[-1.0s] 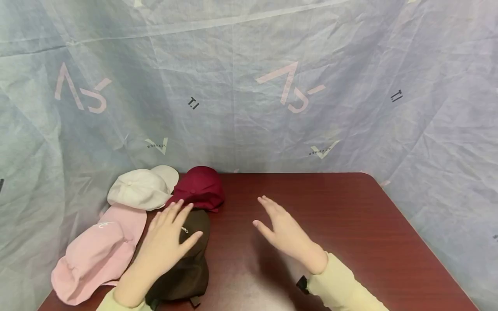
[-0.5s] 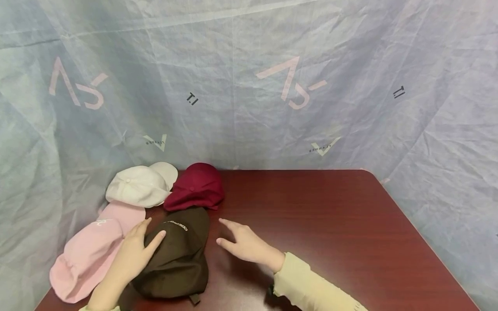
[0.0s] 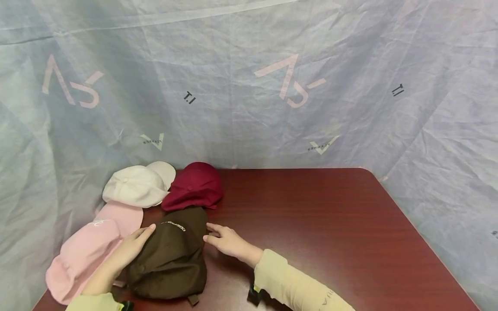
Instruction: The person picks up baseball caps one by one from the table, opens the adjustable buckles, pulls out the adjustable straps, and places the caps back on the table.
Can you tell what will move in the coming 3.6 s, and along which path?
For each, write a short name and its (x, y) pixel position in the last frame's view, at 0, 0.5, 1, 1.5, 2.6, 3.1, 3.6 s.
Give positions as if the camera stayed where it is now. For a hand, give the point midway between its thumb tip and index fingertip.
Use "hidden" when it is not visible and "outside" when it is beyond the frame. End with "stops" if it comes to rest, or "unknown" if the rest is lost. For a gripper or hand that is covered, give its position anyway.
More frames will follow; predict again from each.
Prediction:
dark brown baseball cap: (171, 255) (171, 255) (178, 258) (186, 260) (207, 237) (227, 215) (247, 202)
left hand: (151, 227) (154, 226) (155, 230) (163, 232) (179, 211) (201, 188) (223, 177)
right hand: (204, 232) (201, 235) (207, 234) (211, 237) (235, 207) (254, 191) (276, 185)

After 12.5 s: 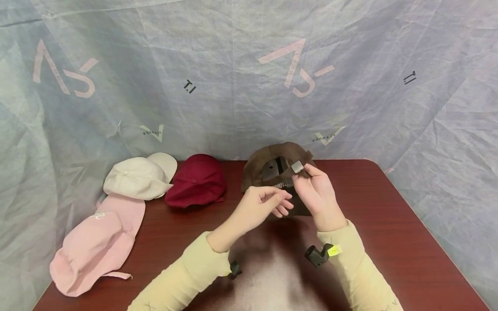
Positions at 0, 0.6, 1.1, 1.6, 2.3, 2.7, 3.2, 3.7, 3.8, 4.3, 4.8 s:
dark brown baseball cap: (277, 174) (277, 173) (276, 173) (276, 175) (277, 176) (276, 176) (278, 176) (280, 173) (280, 170) (279, 167) (290, 164)
left hand: (291, 194) (277, 167) (273, 169) (269, 172) (262, 175) (259, 175) (261, 178) (258, 178) (256, 175) (243, 161) (257, 153)
right hand: (302, 158) (301, 158) (298, 157) (299, 158) (298, 158) (296, 161) (298, 158) (299, 157) (302, 158) (307, 160) (329, 162)

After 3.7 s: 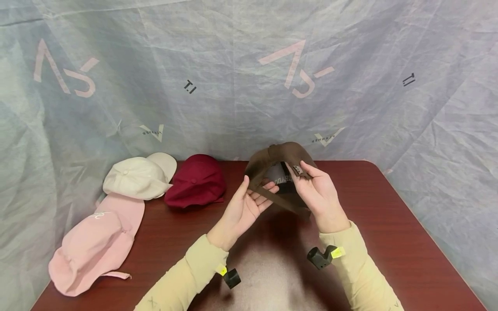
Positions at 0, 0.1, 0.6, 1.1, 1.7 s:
dark brown baseball cap: (279, 174) (280, 171) (278, 168) (290, 164) hidden
left hand: (258, 178) (256, 175) (243, 161) (257, 153) unknown
right hand: (298, 158) (302, 158) (307, 160) (328, 163) unknown

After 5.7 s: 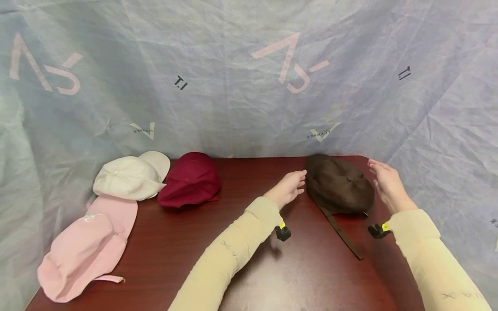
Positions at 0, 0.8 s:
left hand: (307, 171) (259, 182)
right hand: (368, 160) (313, 168)

